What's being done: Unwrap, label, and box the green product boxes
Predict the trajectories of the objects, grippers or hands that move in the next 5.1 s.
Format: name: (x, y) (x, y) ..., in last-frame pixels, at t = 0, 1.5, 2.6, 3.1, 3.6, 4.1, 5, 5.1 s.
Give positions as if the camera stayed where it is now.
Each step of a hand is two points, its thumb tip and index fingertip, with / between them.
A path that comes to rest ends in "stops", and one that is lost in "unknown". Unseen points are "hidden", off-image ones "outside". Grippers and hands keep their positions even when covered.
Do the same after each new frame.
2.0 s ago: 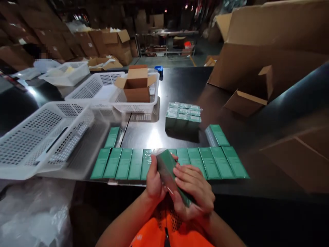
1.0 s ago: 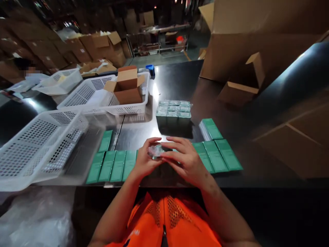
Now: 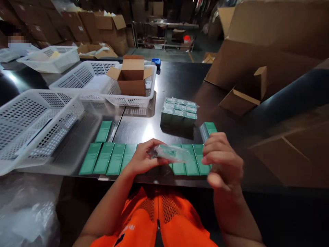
green product box: (169, 153) (167, 151) (175, 149) (140, 126) (115, 129) (112, 129) stops
green product box: (167, 117) (167, 117) (167, 117) hidden hidden hidden (158, 129) (156, 144)
clear plastic wrap: (174, 154) (166, 156) (162, 153) (133, 169) (73, 189) (96, 179) (138, 161) (143, 159)
left hand: (168, 161)/(166, 148) (171, 157)/(168, 144) (165, 158)/(167, 149) (122, 182)/(125, 191) (70, 171)/(62, 163) (97, 145)/(96, 143) (139, 144)/(140, 134) (149, 144)/(146, 133)
right hand: (197, 166)/(194, 159) (183, 180)/(190, 137) (172, 157)/(176, 143) (143, 108)/(146, 114) (117, 121)/(121, 119) (112, 129)/(115, 124) (163, 140)/(168, 125) (161, 154)/(163, 141)

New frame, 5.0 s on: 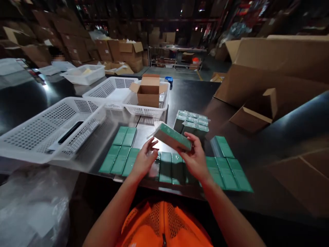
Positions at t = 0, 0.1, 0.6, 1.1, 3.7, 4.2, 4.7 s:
green product box: (173, 138) (171, 151) (182, 158) (182, 159) (186, 168) (183, 161) (181, 165)
clear plastic wrap: (155, 164) (159, 163) (172, 162) (173, 163) hidden (168, 168) hidden
left hand: (158, 148)/(156, 140) (166, 149)/(162, 140) (181, 167)/(173, 144) (178, 168)/(174, 148) unknown
right hand: (178, 148)/(182, 134) (175, 161)/(177, 149) (190, 168)/(184, 165) (184, 157)/(182, 157) (174, 174)/(184, 159) (178, 182)/(190, 153) (178, 172)/(183, 161)

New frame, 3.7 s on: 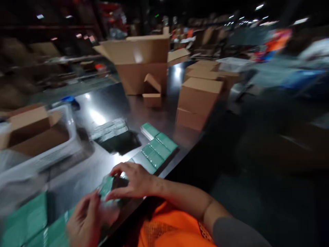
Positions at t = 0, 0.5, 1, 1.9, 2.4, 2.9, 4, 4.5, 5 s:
green product box: (109, 187) (104, 183) (110, 185) (114, 181) (55, 174) (52, 201) (54, 199) stops
green product box: (111, 140) (111, 140) (111, 140) (111, 140) hidden hidden (117, 174) (115, 174) (114, 180)
clear plastic wrap: hidden (95, 204) hidden hidden outside outside (98, 196) (91, 194) (82, 190)
right hand: (104, 202)/(110, 176) (115, 203)/(106, 168) (113, 193)/(113, 177) (118, 195)/(118, 169) (52, 155)/(68, 148) (51, 190)/(63, 184) (117, 185)/(112, 166) (115, 175)/(112, 171) (109, 182)/(115, 180)

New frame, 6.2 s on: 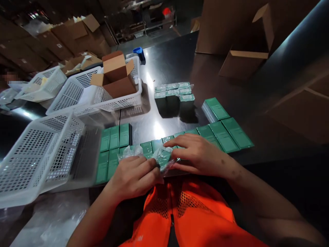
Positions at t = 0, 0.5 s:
clear plastic wrap: (131, 152) (134, 162)

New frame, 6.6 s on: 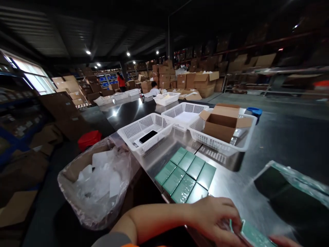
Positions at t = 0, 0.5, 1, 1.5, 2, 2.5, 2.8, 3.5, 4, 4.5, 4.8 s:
green product box: (253, 235) (253, 238) (254, 243) (233, 201) (216, 185) (222, 186) stops
green product box: hidden hidden hidden hidden hidden (255, 170) (258, 211) outside (245, 195) (237, 196) (237, 196)
green product box: hidden hidden hidden hidden hidden hidden outside outside outside outside (326, 244)
clear plastic wrap: hidden (209, 203) (216, 222) outside outside outside (241, 230) outside (203, 246) (189, 245) outside
left hand: outside/(236, 232) outside/(217, 243) outside outside outside (216, 223)/(215, 210) (250, 205)/(240, 195) outside outside (192, 228)/(201, 241) outside

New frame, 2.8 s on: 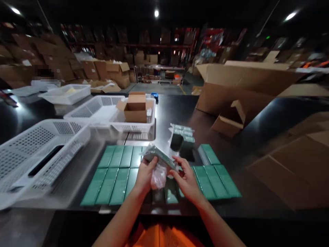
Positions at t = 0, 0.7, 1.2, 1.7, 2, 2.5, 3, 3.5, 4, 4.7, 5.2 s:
green product box: (161, 158) (178, 177) (158, 151) (156, 155) stops
green product box: (188, 145) (188, 145) (188, 145) (188, 139) (184, 150) (173, 172) (170, 177) (170, 151) (165, 155) stops
green product box: hidden hidden hidden hidden (177, 135) (177, 135) (177, 135) (177, 135) (177, 135) (178, 142) (178, 177)
clear plastic wrap: (158, 176) (166, 204) (139, 215) (130, 227) (147, 217) (160, 195) (157, 197) (151, 186) (121, 207) (150, 198) (169, 184)
left hand: (158, 157)/(155, 154) (168, 186)/(170, 179) (143, 210)/(135, 226) (130, 211)/(137, 213) (152, 200)/(159, 195) (170, 179)/(168, 167) (161, 183)/(164, 180) (147, 190)/(153, 180) (123, 201)/(118, 220) (158, 191)/(159, 181) (175, 185)/(174, 169)
right hand: (171, 170)/(172, 157) (178, 185)/(177, 167) (155, 141)/(158, 142) (178, 141)/(180, 131) (187, 151)/(188, 145) (174, 181)/(177, 160) (170, 184)/(169, 171) (173, 141)/(175, 136) (166, 148)/(166, 144) (182, 151)/(184, 140) (183, 186)/(182, 166)

